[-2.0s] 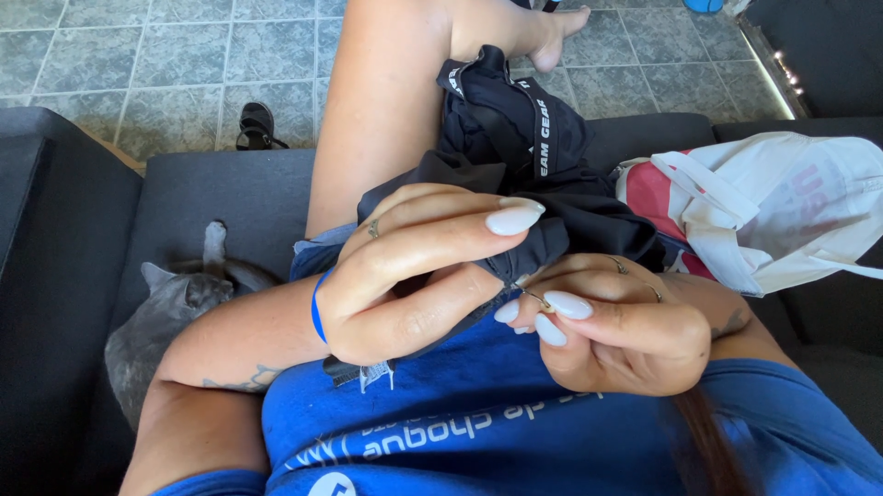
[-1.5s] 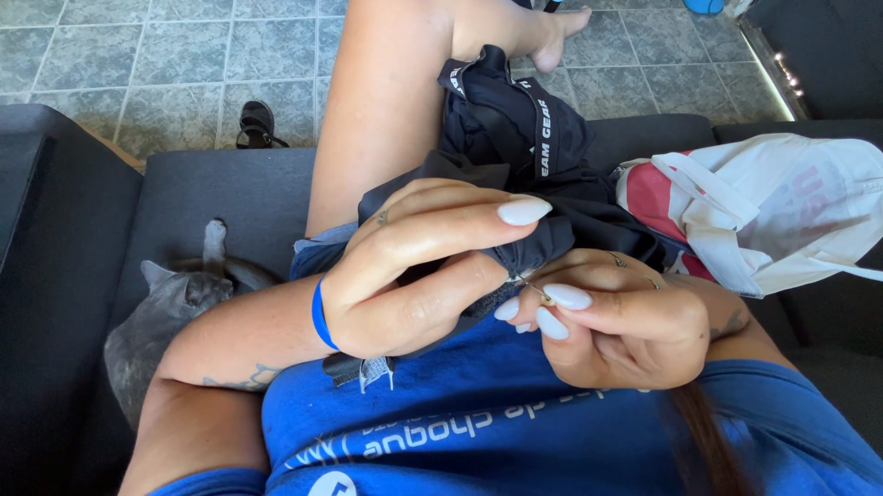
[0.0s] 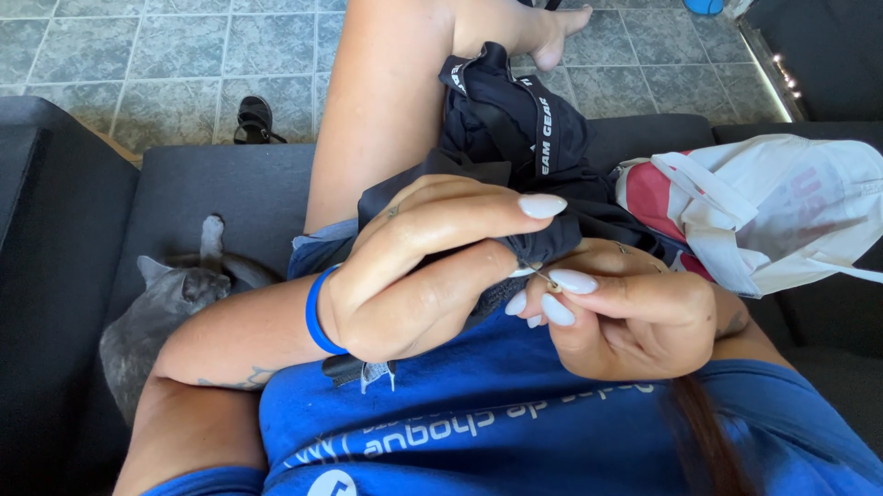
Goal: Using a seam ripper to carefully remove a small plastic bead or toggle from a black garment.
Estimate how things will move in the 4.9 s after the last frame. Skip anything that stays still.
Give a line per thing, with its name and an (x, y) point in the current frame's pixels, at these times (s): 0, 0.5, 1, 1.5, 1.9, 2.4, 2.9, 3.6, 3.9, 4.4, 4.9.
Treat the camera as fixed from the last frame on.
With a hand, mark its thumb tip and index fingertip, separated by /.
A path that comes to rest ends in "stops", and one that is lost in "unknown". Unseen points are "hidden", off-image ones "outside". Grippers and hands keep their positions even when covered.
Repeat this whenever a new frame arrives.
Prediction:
left hand: (488, 258)/(517, 227) (495, 251)/(503, 240) (503, 269)/(513, 247) (508, 268)/(518, 246) (508, 268)/(519, 245) (503, 265)/(518, 243) (489, 274)/(523, 250) (505, 255)/(517, 214) (502, 259)/(516, 216) (503, 260)/(517, 216) (510, 265)/(522, 221)
right hand: (557, 307)/(559, 277) (544, 305)/(556, 284) (565, 311)/(578, 281) (559, 308)/(574, 281) (563, 310)/(575, 277) (561, 308)/(569, 271) (557, 302)/(558, 273) (555, 309)/(578, 286) (551, 304)/(579, 285) (552, 310)/(578, 283) (547, 313)/(569, 280)

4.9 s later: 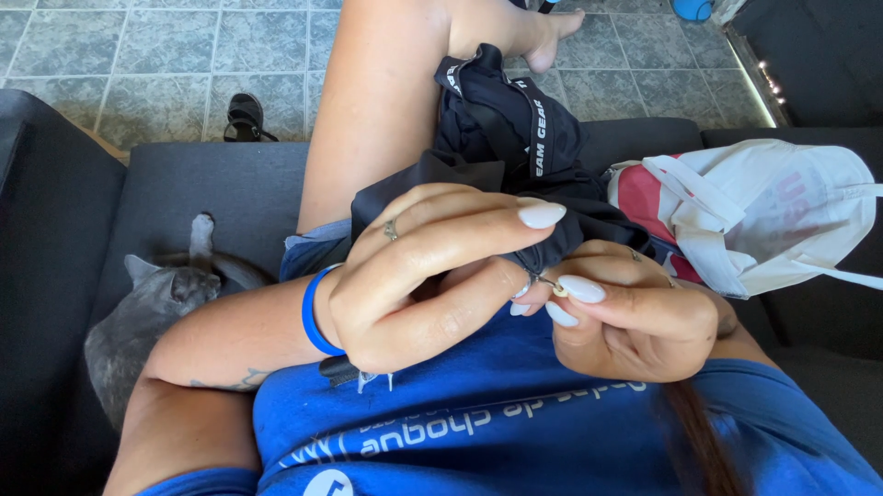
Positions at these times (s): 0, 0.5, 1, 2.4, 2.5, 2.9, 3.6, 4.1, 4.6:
left hand: (513, 265)/(525, 221) (504, 253)/(515, 202) (507, 260)/(520, 214) (518, 270)/(532, 226) (517, 270)/(532, 225) (520, 274)/(533, 233) (508, 280)/(523, 254) (505, 280)/(523, 231) (503, 278)/(524, 239)
right hand: (545, 313)/(569, 280) (557, 310)/(576, 286) (553, 305)/(578, 282) (545, 297)/(590, 280) (538, 300)/(587, 283) (558, 306)/(590, 286) (561, 307)/(579, 283) stops

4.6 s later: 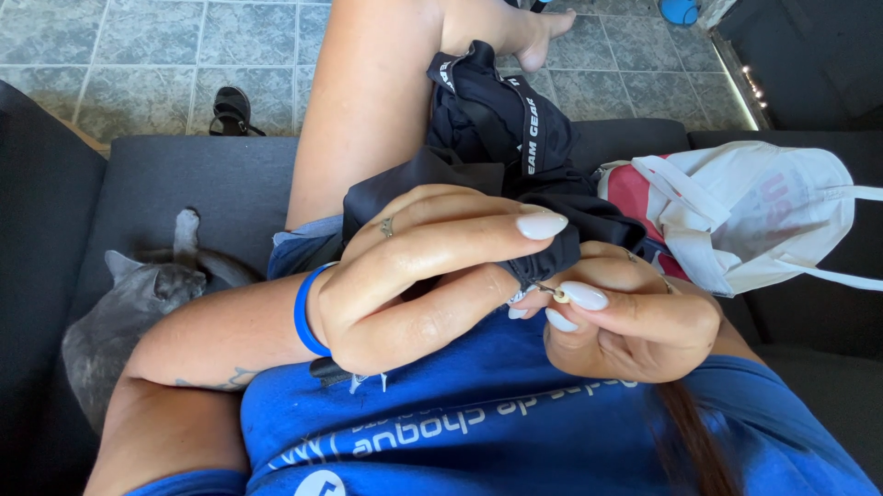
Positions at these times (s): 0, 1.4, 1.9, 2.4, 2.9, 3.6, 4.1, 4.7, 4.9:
seam ripper with cream handle: (559, 295) (562, 295) (561, 294) (584, 298) (565, 294) (566, 292) (594, 204) (611, 217) (605, 227)
black garment: (545, 254) (545, 251) (548, 254) (549, 245) (543, 246) (546, 252) (488, 227) (485, 226) (489, 263)
left hand: (503, 278)/(525, 239) (505, 264)/(525, 224) (509, 262)/(530, 225) (515, 261)/(528, 215) (509, 258)/(525, 216) (528, 267)/(532, 223) (484, 233)/(506, 233) (507, 247)/(484, 203) (520, 232)/(498, 221)
right hand: (552, 310)/(578, 289) (552, 305)/(582, 291) (556, 312)/(576, 284) (567, 314)/(599, 287) (558, 310)/(582, 290) (568, 307)/(576, 282) (515, 230)/(515, 193) (534, 203)/(541, 194) (535, 212)/(533, 200)

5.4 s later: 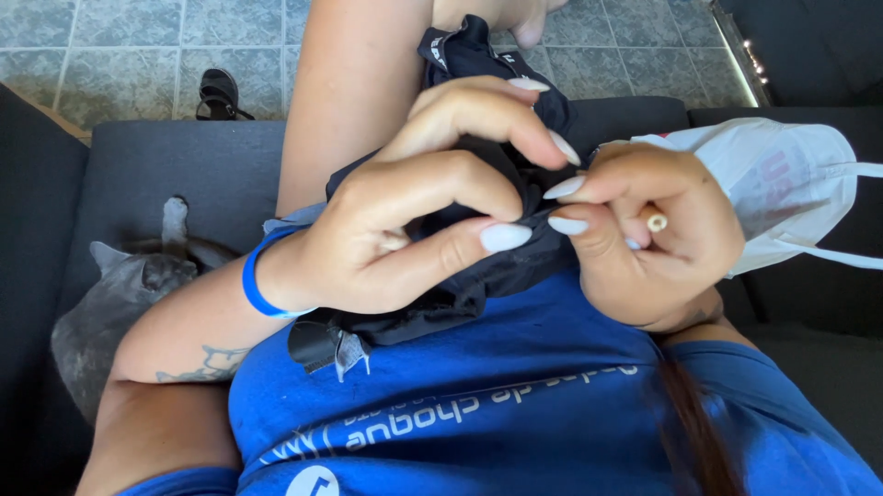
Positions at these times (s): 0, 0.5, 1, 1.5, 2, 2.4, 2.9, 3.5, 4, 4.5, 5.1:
seam ripper with cream handle: (654, 220) (708, 200) (609, 285) (595, 282) (568, 271) (635, 273) (581, 271) (579, 271) (579, 269) (575, 263) (572, 262)
black garment: (517, 255) (539, 220) (544, 228) (551, 236) (550, 233) (554, 225) (551, 223) (550, 224) (549, 221) (550, 222) (548, 231)
left hand: (504, 229)/(515, 230) (473, 232)/(513, 223) (493, 244)/(514, 197) (504, 256)/(523, 209) (515, 251)/(530, 198) (512, 241)/(527, 192) (502, 236)/(525, 188) (503, 237)/(529, 190) (509, 246)/(525, 211) (506, 234)/(529, 190) (481, 259)/(523, 232)
right hand: (564, 209)/(583, 191) (626, 221)/(642, 183) (619, 308)/(629, 262) (607, 293)/(607, 261) (558, 281)/(592, 254) (633, 256)/(566, 276) (586, 285)/(601, 258) (590, 286)/(599, 256) (585, 286)/(592, 253) (581, 279)/(587, 248) (572, 269)/(604, 254)

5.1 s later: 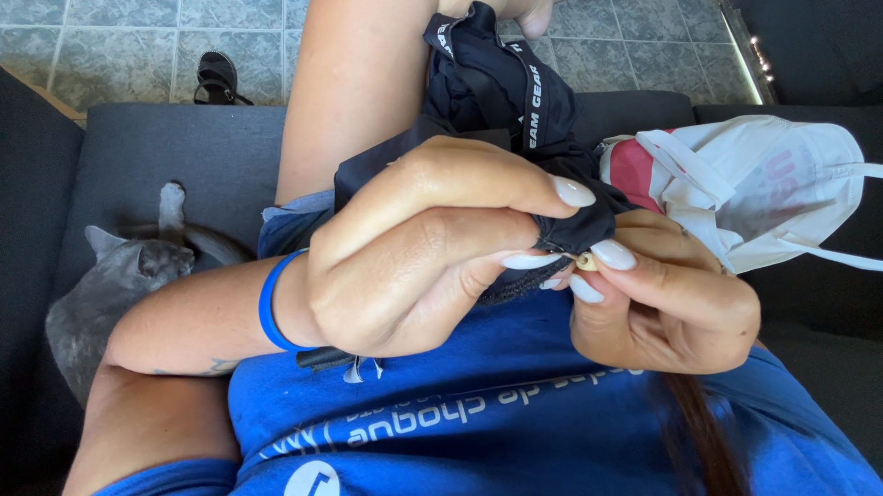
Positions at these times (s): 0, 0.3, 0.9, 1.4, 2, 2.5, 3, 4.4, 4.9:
seam ripper with cream handle: (584, 260) (579, 262) (594, 266) (586, 268) (585, 267) (590, 280) (588, 277) (587, 272) (582, 270)
left hand: (496, 258)/(539, 230) (524, 246)/(554, 217) (498, 233)/(529, 210) (517, 232)/(546, 196) (527, 243)/(555, 204) (511, 245)/(533, 203) (520, 240)/(542, 199) (519, 240)/(546, 197) (527, 241)/(551, 203)
right hand: (583, 268)/(617, 253) (568, 271)/(599, 248) (596, 274)/(614, 253) (584, 282)/(605, 254) (577, 276)/(629, 258) (589, 293)/(612, 266) (587, 287)/(603, 260) (586, 285)/(612, 265) (591, 279)/(613, 264)

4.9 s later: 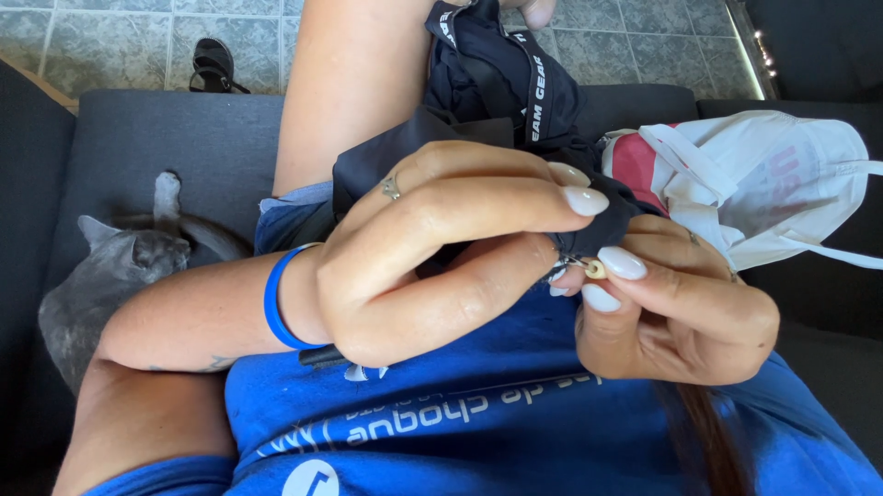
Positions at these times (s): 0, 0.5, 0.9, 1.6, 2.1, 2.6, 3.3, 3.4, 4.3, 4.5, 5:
seam ripper with cream handle: (592, 269) (600, 271) (595, 266) (584, 268) (665, 183) (632, 202) (570, 265) (577, 264) (678, 188) (658, 200) (662, 208)
black garment: (578, 231) (576, 229) (575, 224) (578, 236) (534, 210) (507, 216) (478, 226) (477, 226) (511, 221) (507, 221) (505, 251)
left hand: (538, 240)/(566, 201) (533, 235)/(562, 213) (532, 237)/(559, 204) (542, 242)/(563, 227) (500, 234)/(531, 216) (477, 198)/(484, 204) (509, 274)/(486, 225) (502, 260)/(493, 222) (464, 242)/(457, 241) (490, 280)/(460, 253) (533, 197)/(536, 202)
right hand: (600, 278)/(625, 264) (596, 278)/(614, 256) (599, 277)/(619, 258) (576, 273)/(620, 269) (673, 185)/(634, 142) (549, 197)/(569, 181) (494, 237)/(509, 219) (499, 232)/(514, 214) (608, 147)/(633, 146) (573, 173)/(592, 154) (567, 193)/(591, 175)

